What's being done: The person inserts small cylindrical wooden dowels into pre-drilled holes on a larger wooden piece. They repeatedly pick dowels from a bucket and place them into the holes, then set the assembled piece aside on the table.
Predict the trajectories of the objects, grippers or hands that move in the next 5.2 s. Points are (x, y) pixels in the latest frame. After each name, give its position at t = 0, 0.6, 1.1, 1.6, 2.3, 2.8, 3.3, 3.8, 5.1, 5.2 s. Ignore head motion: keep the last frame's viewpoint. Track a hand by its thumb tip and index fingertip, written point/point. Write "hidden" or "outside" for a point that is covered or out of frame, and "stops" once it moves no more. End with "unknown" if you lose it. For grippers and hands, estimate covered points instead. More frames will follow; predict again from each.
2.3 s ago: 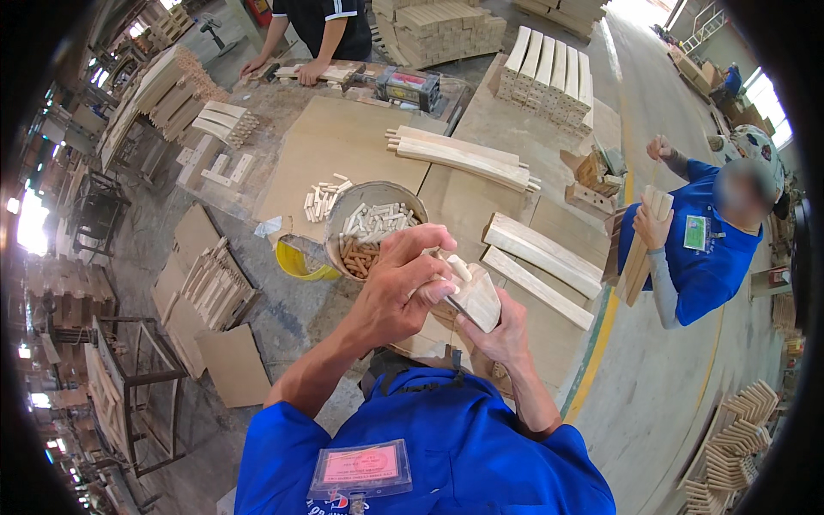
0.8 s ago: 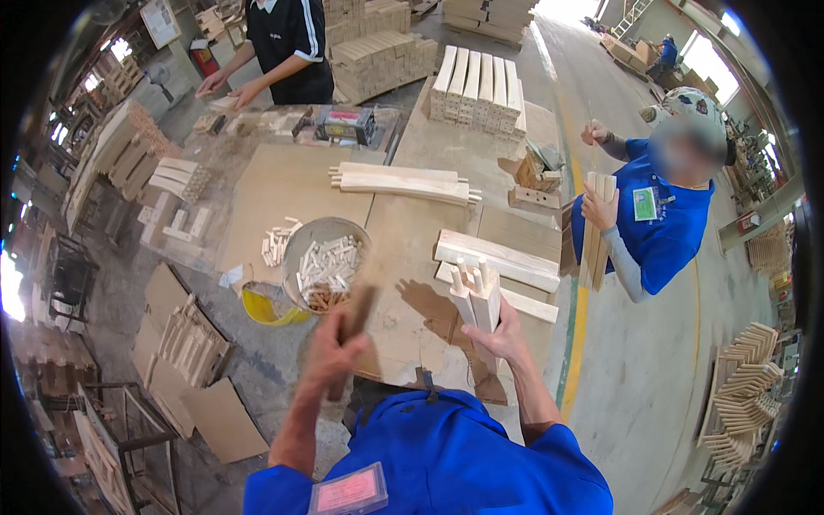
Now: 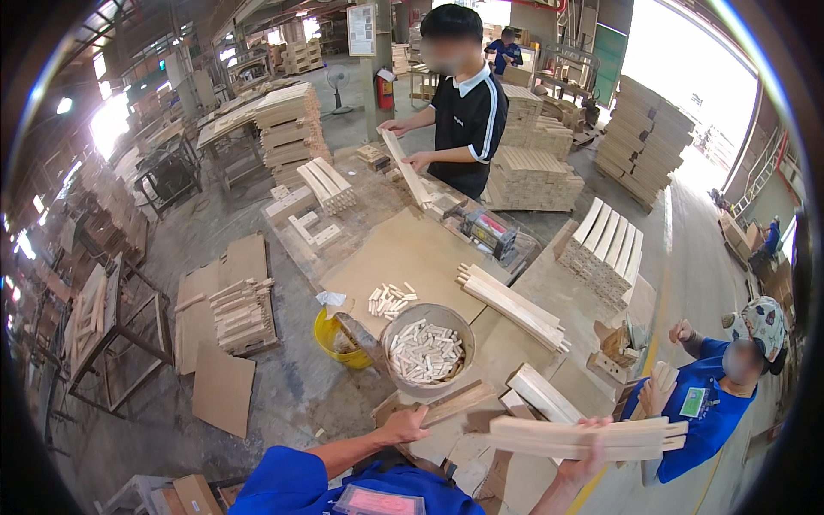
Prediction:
pair of curved wooden slats: (577, 439) (496, 392) (512, 413) (508, 425) (483, 435) (473, 440) (486, 413) (485, 423) (493, 406) (495, 413)
brown wooden mallet stick: (444, 408) (428, 414) stops
small wooden dowel: hidden hidden hidden (432, 340) (467, 400) (457, 403) (471, 374) (477, 384) (491, 364) (493, 372)
small wooden dowel: hidden hidden hidden hidden hidden hidden hidden (461, 385) (480, 369) (481, 377)
left hand: (433, 436)/(427, 411) (513, 403)/(512, 380) (435, 350)/(432, 346) (433, 348)/(433, 345) (453, 397)/(464, 393) (448, 407)/(453, 400) (435, 342)/(432, 339) (450, 386)/(457, 379) (436, 339)/(431, 338) (436, 340)/(432, 340)
right hand: (595, 440)/(605, 420) (497, 449)/(531, 429) (503, 436)/(520, 407) (493, 446)/(510, 420) (470, 451)/(484, 425) (471, 456)/(480, 425) (478, 432)/(495, 408) (471, 443)/(487, 420) (475, 429)/(495, 408) (478, 432)/(498, 412)

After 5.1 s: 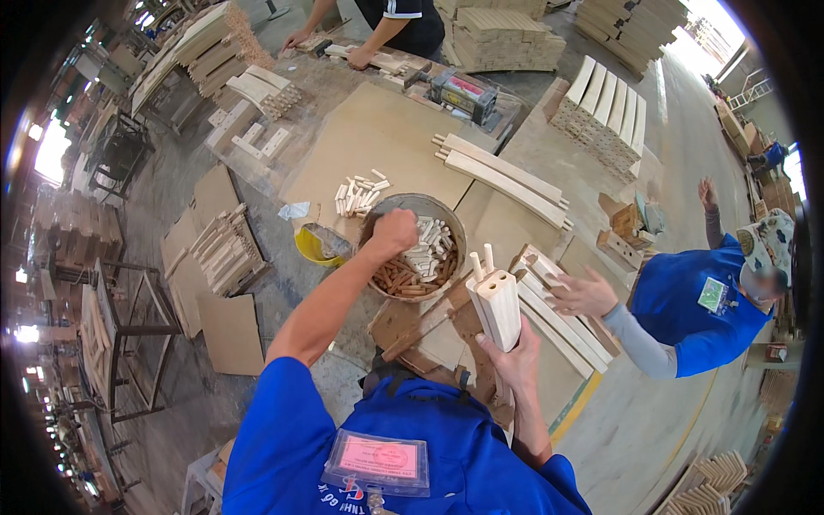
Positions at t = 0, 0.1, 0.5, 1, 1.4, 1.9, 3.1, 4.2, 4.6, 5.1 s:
pair of curved wooden slats: (498, 309) (502, 318) (481, 330) (471, 352) (467, 334) (494, 327) (480, 334) (529, 331) (503, 275) (497, 210)
brown wooden mallet stick: (424, 324) (424, 324) (424, 324) (424, 324) (424, 324) (424, 324) hidden (467, 289) (413, 245) (424, 348)
small wooden dowel: (489, 257) (492, 267) (460, 276) (449, 285) (440, 292) (479, 276) hidden hidden hidden hidden
small wooden dowel: (476, 265) (479, 274) (456, 288) (444, 292) (434, 294) (479, 285) hidden hidden hidden hidden
small wooden dowel: hidden hidden (450, 306) (436, 301) (428, 299) (466, 284) hidden hidden hidden hidden
left hand: (421, 231)/(416, 230) (422, 231)/(417, 231) (450, 282)/(462, 277) (434, 334)/(440, 330) (435, 278)/(435, 271) (431, 249)/(431, 246) (449, 314)/(441, 314) (383, 320)/(383, 304) (372, 313)/(368, 295) (382, 374)/(376, 359)
right hand: (481, 340)/(500, 311) (484, 343)/(504, 315) (477, 358)/(493, 328) (470, 372)/(478, 337) (468, 362)/(480, 328) (485, 358)/(504, 326) (471, 353)/(490, 322) (506, 359)/(518, 326) (510, 298)/(518, 261) (469, 215)/(475, 194)

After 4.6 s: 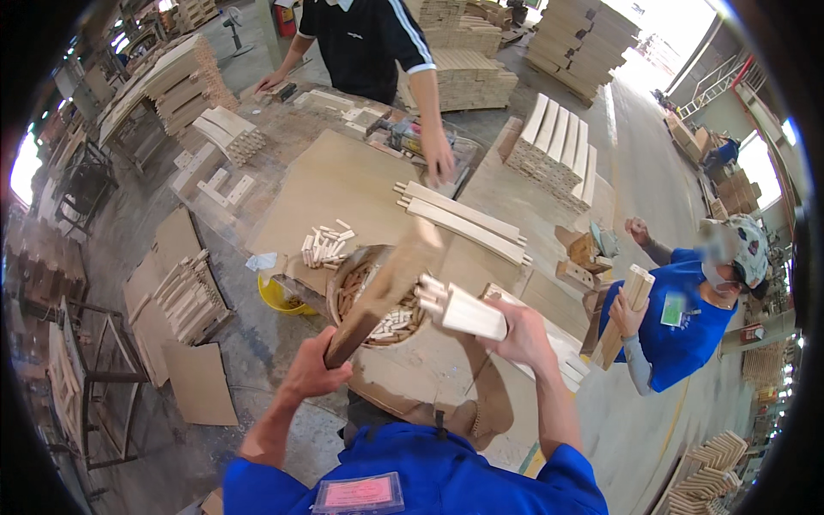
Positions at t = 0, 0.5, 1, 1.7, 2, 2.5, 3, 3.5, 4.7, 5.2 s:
pair of curved wooden slats: (471, 315) (457, 251) (448, 228) (449, 237) stops
pair of curved wooden slats: hidden hidden hidden (537, 339) (563, 340) (558, 343) (512, 367) (459, 384) (469, 351) (466, 370)
brown wooden mallet stick: (382, 295) (399, 389) (399, 377) (388, 370) stops
small wooden dowel: hidden hidden hidden hidden hidden hidden hidden (444, 365) (460, 313) (459, 327)
left hand: (349, 363)/(343, 347) (361, 420)/(354, 406) (369, 406)/(359, 391) (386, 340)/(380, 326) (402, 323)/(395, 319) (404, 315)/(403, 308) (396, 287)/(391, 283) (433, 359)/(437, 356) (391, 317)/(386, 308) (384, 303)/(388, 296)
right hand: (480, 337)/(484, 301) (431, 259)/(435, 237) (459, 240)/(466, 215) (506, 350)/(518, 322) (556, 365)/(575, 324) (586, 353)/(594, 313) (486, 386)/(501, 346) (446, 405)/(455, 368) (454, 380)/(466, 347) (446, 394)/(458, 361)

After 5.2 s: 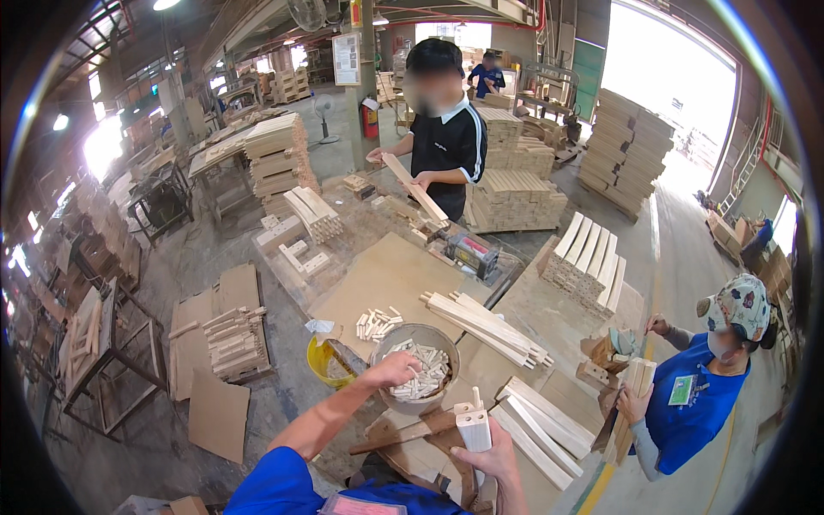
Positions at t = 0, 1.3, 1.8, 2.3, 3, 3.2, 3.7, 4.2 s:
pair of curved wooden slats: (475, 430) (462, 431) (485, 415) (468, 420) (472, 419) (481, 413) (486, 424) (455, 429)
small wooden dowel: (476, 397) (458, 405) (490, 385) (468, 392) (478, 387) (490, 379) (492, 388) hidden
small wooden dowel: hidden (451, 400) (479, 384) (458, 391) (468, 386) (480, 379) (481, 387) hidden
small wooden dowel: hidden hidden hidden (447, 396) (463, 398) (475, 389) (476, 398) hidden
small wooden dowel: hidden hidden hidden hidden hidden hidden (436, 364) (444, 410)
left hand: (419, 375)/(424, 371) (458, 400)/(454, 399) (422, 360)/(424, 359) (448, 396)/(454, 392) (441, 375)/(439, 378) (433, 368)/(425, 362) (439, 370)/(441, 366) (435, 408)/(443, 401)
right hand: (454, 451)/(471, 427) (449, 451)/(465, 425) (465, 432)/(485, 409) (452, 434)/(476, 410) (454, 433)/(478, 414) (461, 428)/(486, 410) (465, 440)/(494, 418) (444, 455)/(462, 426)

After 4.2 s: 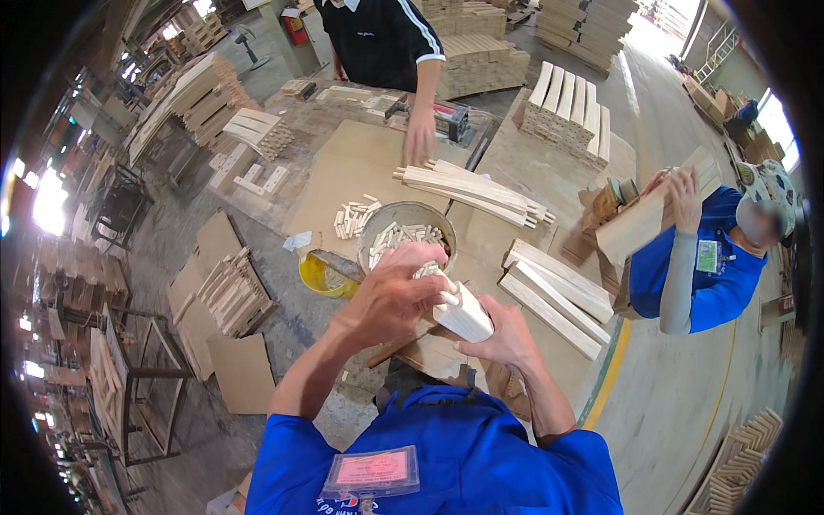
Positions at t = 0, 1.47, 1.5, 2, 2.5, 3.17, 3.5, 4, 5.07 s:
pair of curved wooden slats: (465, 314) (522, 322) (522, 321) (513, 332) (551, 322) (504, 326) (485, 303) (506, 311) (475, 342)
brown wooden mallet stick: (399, 344) (435, 319) (435, 318) (443, 283) (437, 277) (449, 277) stops
small wooden dowel: (447, 297) (511, 298) (511, 297) hidden hidden hidden hidden hidden hidden
left hand: (436, 298)/(442, 288) (425, 346)/(415, 326) (424, 345)/(414, 326) (380, 333)/(385, 303) (420, 326)/(408, 302) (508, 364)/(514, 295) (510, 333)/(504, 282) (403, 262)/(399, 260) (449, 324)/(450, 319)
right hand: (461, 347)/(472, 308) (507, 356)/(500, 318) (507, 356)/(500, 318) (501, 364)/(491, 322) (526, 357)/(520, 308) (554, 312)/(520, 305) (488, 343)/(514, 298) (492, 336)/(505, 303) (472, 367)/(481, 335)

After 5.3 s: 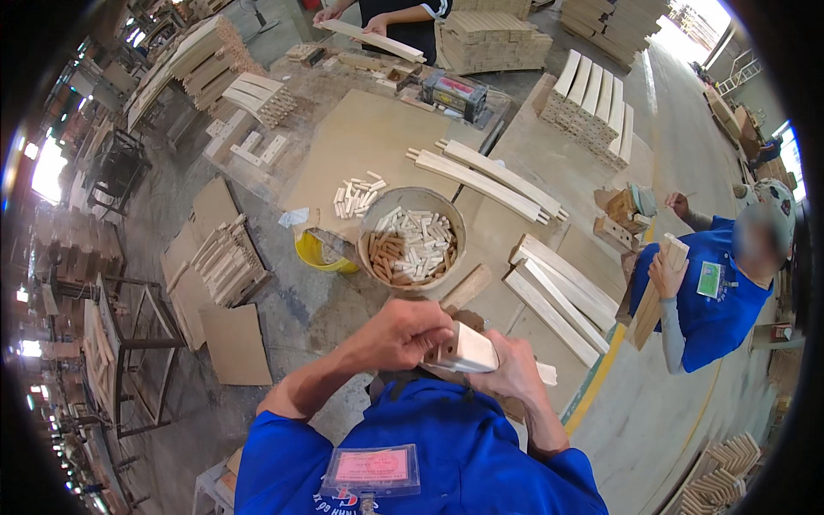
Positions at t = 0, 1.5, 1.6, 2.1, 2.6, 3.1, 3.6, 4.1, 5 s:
pair of curved wooden slats: (469, 350) (478, 331) (474, 334) (478, 311) (510, 314) (489, 306) (487, 302) (505, 284) (515, 307)
small wooden dowel: hidden (462, 304) (460, 309) (467, 277) (480, 270) (495, 263) (479, 269) hidden hidden
small wooden dowel: hidden (446, 310) (447, 303) (449, 278) (459, 272) (470, 265) (458, 266) hidden hidden
left hand: (450, 338)/(449, 333) (455, 316)/(452, 305) (451, 311)/(446, 306) (450, 262)/(454, 264) (420, 237)/(421, 234) (436, 278)/(443, 284) (453, 276)/(449, 274) (483, 255)/(476, 257) (428, 241)/(425, 231)
right hand: (468, 376)/(479, 342) (472, 358)/(489, 326) (469, 360)/(485, 329) (469, 342)/(492, 317) (486, 339)/(508, 303) (468, 338)/(494, 305) (469, 327)/(498, 302) (482, 313)/(512, 292) (489, 328)/(517, 301)

